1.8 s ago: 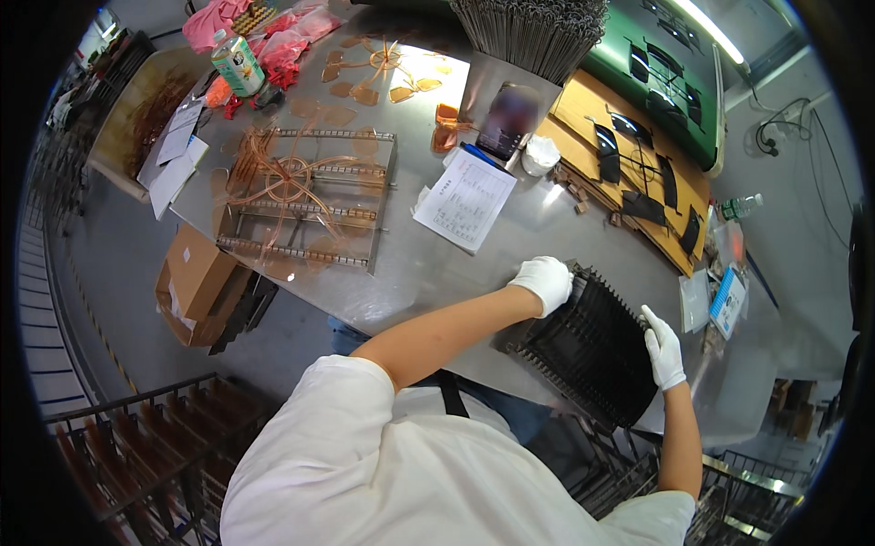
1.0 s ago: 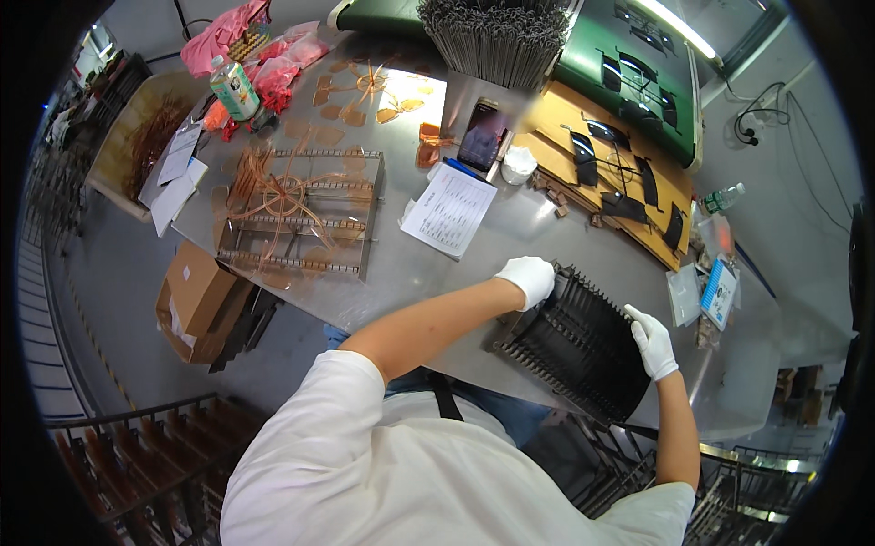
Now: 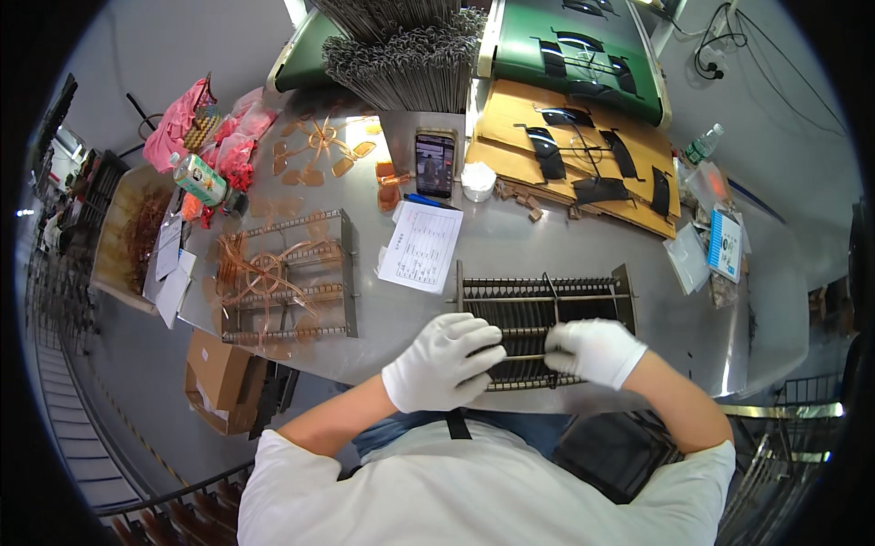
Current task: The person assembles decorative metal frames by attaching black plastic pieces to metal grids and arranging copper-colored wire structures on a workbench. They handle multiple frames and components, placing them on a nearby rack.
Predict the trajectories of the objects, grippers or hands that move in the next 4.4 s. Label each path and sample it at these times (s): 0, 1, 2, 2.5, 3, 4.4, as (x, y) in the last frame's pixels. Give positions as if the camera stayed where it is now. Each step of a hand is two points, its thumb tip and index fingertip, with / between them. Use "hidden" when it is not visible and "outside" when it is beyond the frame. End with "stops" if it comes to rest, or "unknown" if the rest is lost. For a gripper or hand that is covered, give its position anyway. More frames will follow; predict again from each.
metal rack full of black lenses: (544, 325) (542, 330) (559, 341) (93, 282) hidden hidden
left hand: (485, 373)/(503, 352) (506, 393)/(522, 372) (489, 403)/(511, 388) (159, 414)/(86, 400) unknown
right hand: (554, 358)/(561, 350) (606, 260)/(608, 240) (575, 356)/(594, 340) (589, 322)/(589, 311) (566, 300)/(562, 291) (597, 469)/(599, 468)

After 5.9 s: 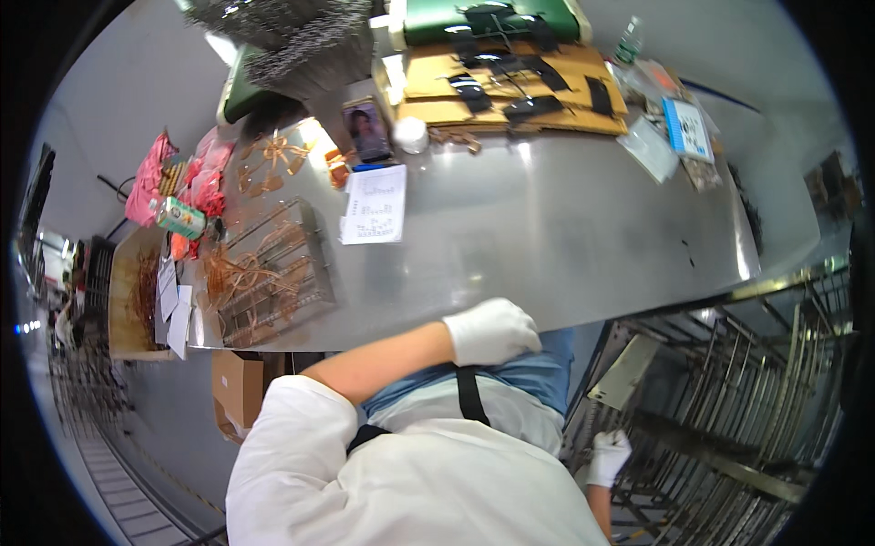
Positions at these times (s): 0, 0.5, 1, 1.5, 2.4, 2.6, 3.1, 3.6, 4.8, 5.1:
slotted metal rack: (626, 389) (557, 260) (508, 245) (501, 253) (518, 249) stops
black cross-shaped lens sprue: (499, 38) (499, 38) (499, 38) (514, 48) (489, 169) (347, 193) (220, 290) (233, 279) (270, 277) (292, 306)
black visor lens: hidden hidden hidden (529, 89) (494, 210) (479, 258) (470, 235) (467, 245) (430, 241) (430, 241)
black visor lens: hidden hidden hidden hidden hidden hidden (235, 193) (247, 187) (318, 197) (350, 264)
black visor lens: hidden hidden hidden hidden hidden hidden (128, 255) (141, 240) (194, 203) (240, 189)
black visor lens: hidden hidden hidden hidden hidden hidden (187, 389) (188, 373) (193, 355) (199, 332)
left hand: (519, 352)/(535, 344) (500, 329)/(527, 253) (494, 300)/(512, 256) (490, 301)/(510, 256) (514, 233)/(513, 158) (399, 201)/(423, 154) (215, 315)/(182, 246) (232, 299)/(198, 233) (271, 273)/(247, 219) (281, 302)/(302, 260)
right hand: (601, 435)/(603, 442) (687, 228)/(685, 214) (549, 75)/(522, 56) (549, 93)/(531, 71) (499, 256)/(497, 205) (475, 269)/(453, 221) (466, 229)/(464, 250) (455, 256)/(454, 255) (422, 250)/(424, 161) (375, 302)/(356, 235)

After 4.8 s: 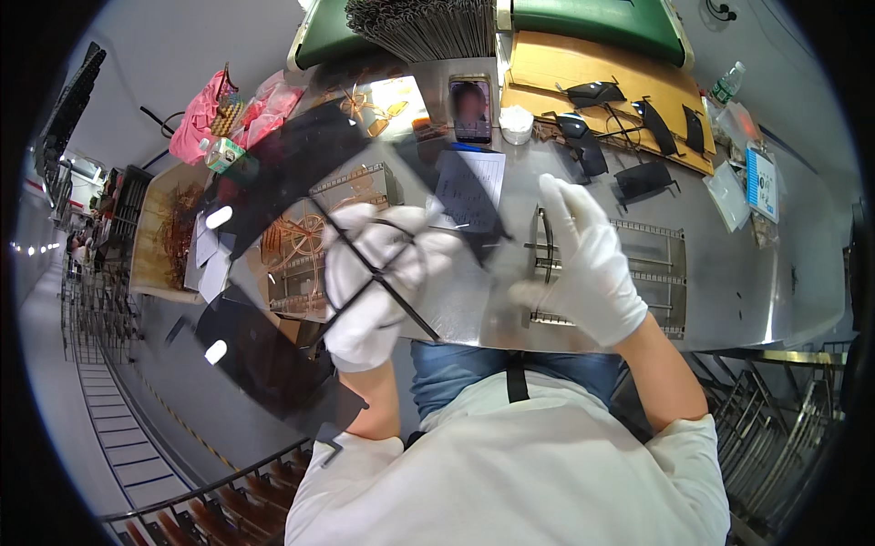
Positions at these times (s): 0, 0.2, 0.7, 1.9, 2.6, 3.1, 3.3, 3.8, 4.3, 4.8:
black cross-shaped lens sprue: (377, 274) (409, 316) (316, 297) (364, 331) (438, 324) hidden hidden hidden hidden hidden
black visor lens: (465, 198) (483, 277) (568, 254) (552, 260) (552, 260) (552, 260) (552, 260) (552, 260) (552, 260) hidden
black visor lens: (287, 171) (353, 162) (267, 180) (586, 251) (560, 261) (560, 261) (560, 261) (560, 261) (560, 261) hidden
black visor lens: (273, 366) (280, 334) (218, 345) (274, 242) (385, 215) (604, 244) (584, 257) (579, 264) (576, 263) hidden
left hand: (393, 278)/(356, 201) (395, 309)/(422, 261) (274, 331)/(303, 228) (278, 303)/(410, 319) (421, 271)/(482, 336) (147, 285)/(152, 243) (207, 212)/(227, 185) (378, 170)/(418, 162) (520, 228)/(536, 220) (601, 286)/(593, 224)
right hand: (532, 261)/(562, 174) (501, 322)/(477, 238) (561, 251)/(549, 278) (587, 243)/(570, 282) (543, 251)/(567, 174) (605, 243)/(589, 284) (574, 248)/(561, 280) (566, 260)/(572, 247) (560, 268)/(591, 229) (646, 204)/(632, 164)

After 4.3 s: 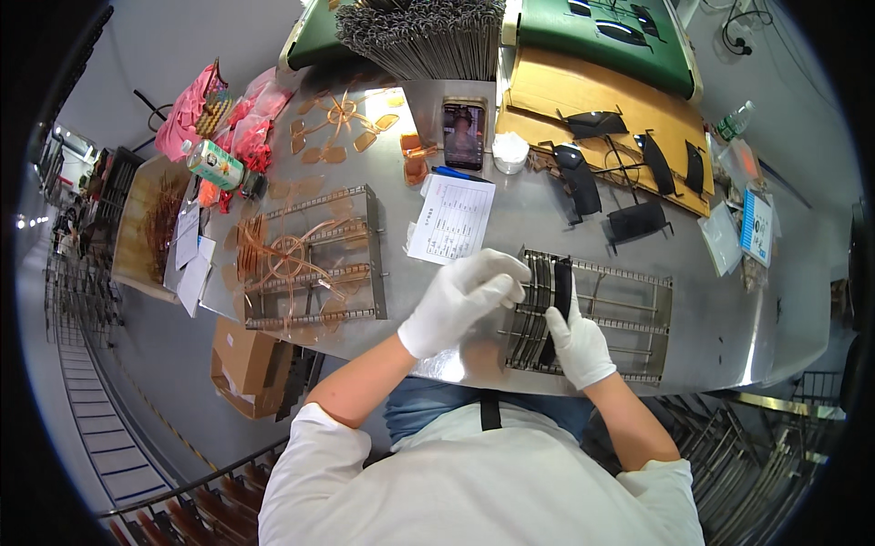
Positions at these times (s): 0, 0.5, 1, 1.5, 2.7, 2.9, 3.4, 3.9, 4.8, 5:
black cross-shaped lens sprue: (618, 168) (617, 170) (603, 233) (655, 286) (476, 397) (393, 399) (345, 362) (472, 422) (420, 394) (465, 399)
black visor lens: (636, 221) (623, 224) (635, 354) hidden hidden (579, 328) stops
black visor lens: hidden hidden hidden (650, 169) (552, 285) (559, 296) (572, 303) (570, 306) (566, 312) (566, 312)
black visor lens: hidden hidden hidden (760, 295) (408, 224) (334, 193) (287, 202) (525, 283) (571, 305) (573, 308)
black visor lens: hidden hidden hidden (638, 419) (314, 423) (240, 379) (215, 392) (358, 303) (312, 288) (415, 277)
left hand: (505, 282)/(522, 271) (582, 337)/(582, 274) (596, 282)/(590, 206) (653, 335)/(698, 275) (401, 341)/(453, 309) (334, 426)/(389, 335) (298, 395)/(336, 275) (419, 392)/(508, 374) (363, 334)/(461, 375) (469, 327)/(495, 406)
right hand: (542, 312)/(578, 272) (637, 245)/(628, 202) (628, 378)/(630, 331) (596, 343)/(606, 281) (522, 343)/(560, 253) (548, 355)/(539, 293) (563, 302)/(552, 299) (524, 356)/(575, 256) (552, 312)/(592, 276) (566, 316)/(600, 252)

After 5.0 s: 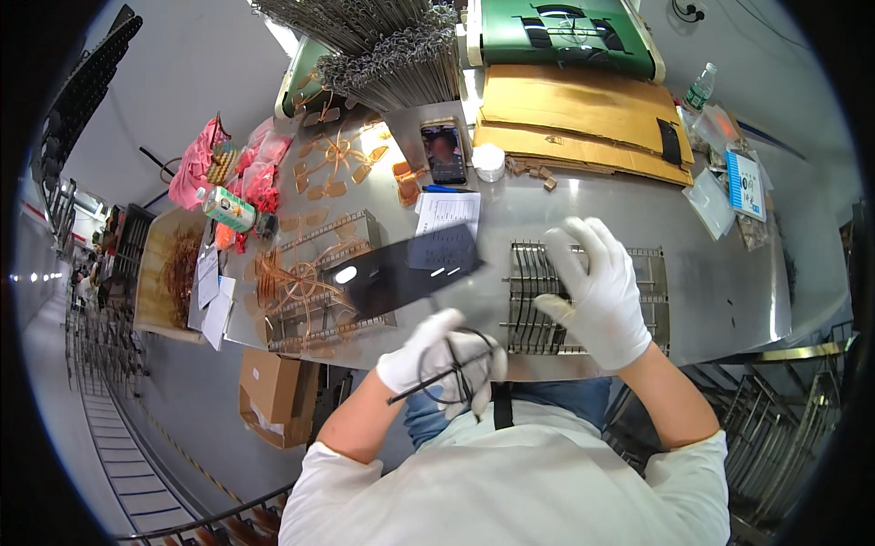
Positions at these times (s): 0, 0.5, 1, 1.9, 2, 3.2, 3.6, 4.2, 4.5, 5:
black cross-shaped lens sprue: (570, 33) (570, 33) (570, 33) (583, 44) (591, 49) (306, 271) (290, 301) (476, 348) (301, 313) (325, 315)
black visor lens: (407, 270) (610, 285) (569, 294) hidden hidden hidden hidden hidden hidden hidden
black visor lens: hidden hidden hidden (602, 67) (614, 76) (613, 246) (591, 274) (604, 273) stops
black visor lens: hidden hidden hidden hidden hidden (298, 140) (318, 184) (541, 253) (628, 247) (595, 274)
black visor lens: hidden hidden hidden hidden hidden (143, 245) (160, 265) (377, 207) (248, 194) (277, 200)
black visor lens: hidden hidden hidden hidden hidden (258, 453) (258, 450) (336, 403) (216, 362) (230, 359)
left hand: (458, 307)/(496, 384) (156, 290)/(165, 249) (466, 261)/(480, 259) (526, 313)/(517, 268) (527, 312)/(516, 268) (317, 277)/(281, 205) (304, 335)/(241, 240) (436, 281)/(496, 271) (261, 342)/(283, 245) (286, 338)/(311, 250)
right hand: (550, 290)/(556, 218) (613, 281)/(594, 270) (561, 287)/(583, 268) (613, 65)/(611, 65) (623, 74)/(625, 72) (602, 262)/(596, 222) (582, 274)/(575, 270) (512, 303)/(525, 225) (628, 247)/(610, 270) (586, 266)/(580, 273)

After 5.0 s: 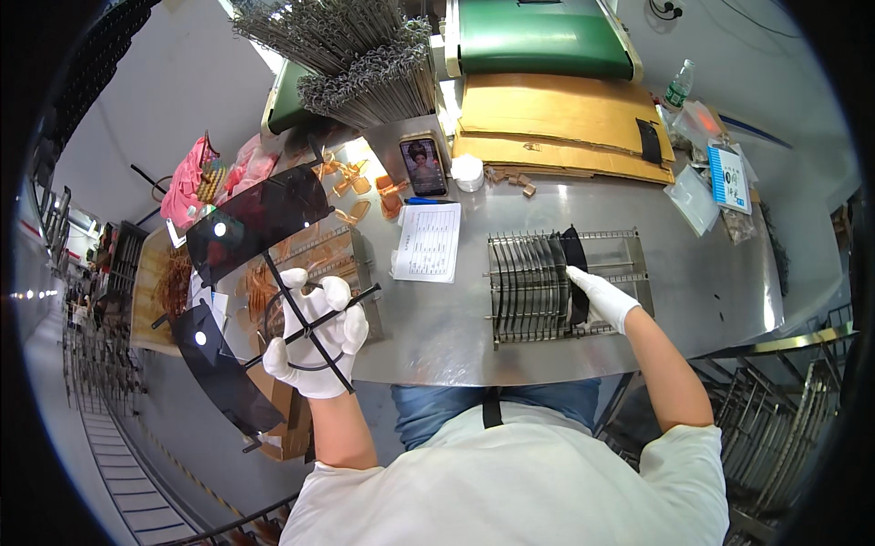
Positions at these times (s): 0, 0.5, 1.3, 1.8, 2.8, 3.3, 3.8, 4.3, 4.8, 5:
slotted metal rack with amber lenses: (321, 289) (321, 289) (321, 289) (321, 289) (321, 289) (321, 289) (321, 289) (306, 298) (341, 325) (343, 327)
bunch of copper-colored lens sprues: (286, 302) (286, 302) (286, 302) (286, 302) (286, 302) (286, 302) (298, 294) (292, 174) (322, 158) (329, 164)
black cross-shaped lens sprue: (308, 328) (435, 395) (383, 359) (439, 421) hidden hidden hidden hidden hidden hidden
black visor lens: (576, 277) (562, 258) hidden hidden hidden hidden hidden hidden hidden hidden
black visor lens: (260, 222) (487, 277) (577, 270) (575, 278) (575, 278) hidden hidden hidden hidden hidden
black visor lens: (221, 369) (338, 313) (298, 284) (467, 379) (582, 281) hidden hidden hidden hidden hidden
left hand: (273, 350)/(293, 268) (374, 348)/(474, 368) (315, 320)/(420, 354) (477, 418)/(476, 414) (490, 311)/(477, 281) (537, 316)/(523, 282) (437, 378)/(444, 360) (326, 322)/(317, 304) (364, 347)/(357, 331) (365, 350)/(360, 334)
right hand: (566, 269)/(561, 276) (498, 337)/(506, 245) (567, 277)/(578, 264) (506, 397)/(464, 340) (573, 270)/(600, 224) (588, 266)/(599, 211) (321, 303)/(313, 289) (303, 169)/(306, 168) (334, 157)/(338, 148) (335, 159)/(339, 146)

